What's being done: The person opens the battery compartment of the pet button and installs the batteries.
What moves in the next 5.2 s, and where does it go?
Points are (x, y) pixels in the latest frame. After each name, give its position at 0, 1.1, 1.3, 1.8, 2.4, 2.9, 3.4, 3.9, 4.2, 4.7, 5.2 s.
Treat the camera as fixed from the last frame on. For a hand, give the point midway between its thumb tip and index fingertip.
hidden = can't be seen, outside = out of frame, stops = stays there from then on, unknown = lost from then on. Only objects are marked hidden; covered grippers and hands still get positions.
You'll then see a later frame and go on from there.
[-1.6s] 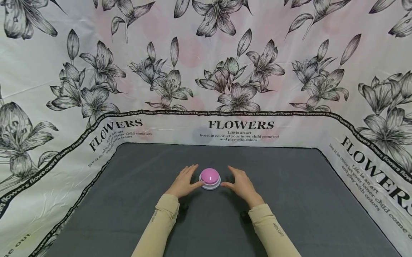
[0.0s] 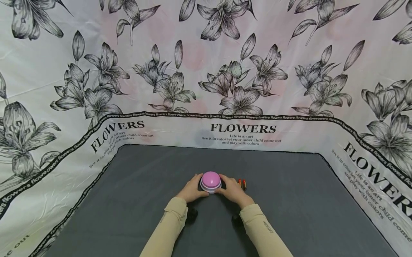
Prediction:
pink and white pet button: (211, 181) (213, 176) (214, 176) (213, 173) (214, 177) (215, 180) (215, 182) (215, 184) stops
white battery cover: hidden hidden hidden hidden (215, 181) (217, 184) (216, 186) (215, 189) (214, 190) stops
left hand: (209, 182) (213, 176) (213, 177) (211, 172) (209, 167) (216, 181) (215, 182) stops
right hand: (220, 182) (223, 175) (225, 175) (224, 174) (224, 177) (224, 177) (223, 180) (223, 183) (223, 185) (222, 185) (218, 193)

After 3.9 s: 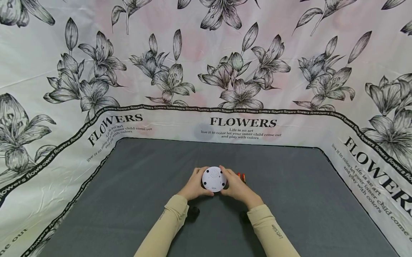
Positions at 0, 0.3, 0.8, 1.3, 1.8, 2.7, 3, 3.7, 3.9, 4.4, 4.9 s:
right hand: (223, 178) (223, 179) (222, 180) (218, 188) (216, 188) (217, 188) (218, 187) (216, 185) (216, 186) (218, 188) (218, 189)

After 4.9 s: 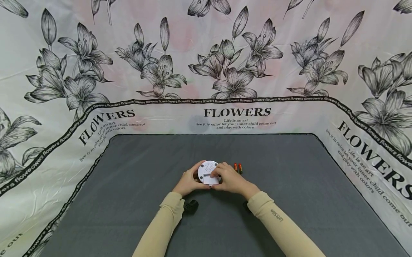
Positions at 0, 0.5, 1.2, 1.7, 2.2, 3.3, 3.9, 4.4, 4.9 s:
white battery cover: (210, 179) (224, 175) (259, 169) (264, 169) (263, 169) hidden (264, 170) stops
right hand: (215, 182) (227, 176) (261, 169) (266, 169) (266, 170) (245, 165) (242, 168) (245, 169) (237, 165)

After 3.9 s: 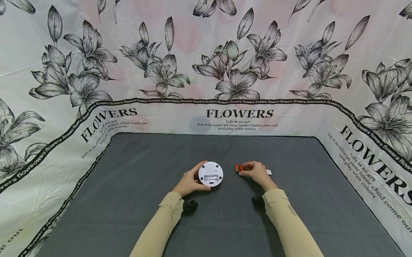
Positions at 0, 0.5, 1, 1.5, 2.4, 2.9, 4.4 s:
orange and black battery: (241, 169) (241, 168) (236, 166) (222, 167) (212, 176) stops
right hand: (244, 169) (246, 170) (239, 167) (227, 168) (217, 176) (216, 176) (219, 175)

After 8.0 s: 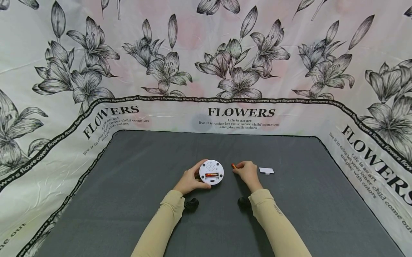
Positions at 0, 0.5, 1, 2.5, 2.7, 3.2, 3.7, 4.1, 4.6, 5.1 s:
orange and black battery: (234, 166) (233, 165) (220, 163) (209, 175) stops
right hand: (237, 168) (236, 167) (222, 165) (207, 176) (208, 178) (210, 178) (209, 176) (210, 178) (212, 178) (216, 175)

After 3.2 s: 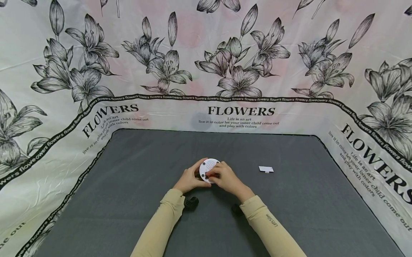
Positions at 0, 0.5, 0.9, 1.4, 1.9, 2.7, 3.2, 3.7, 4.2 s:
right hand: (210, 177) (209, 175) (209, 176) (212, 177) (216, 174) (261, 164) (266, 168) stops

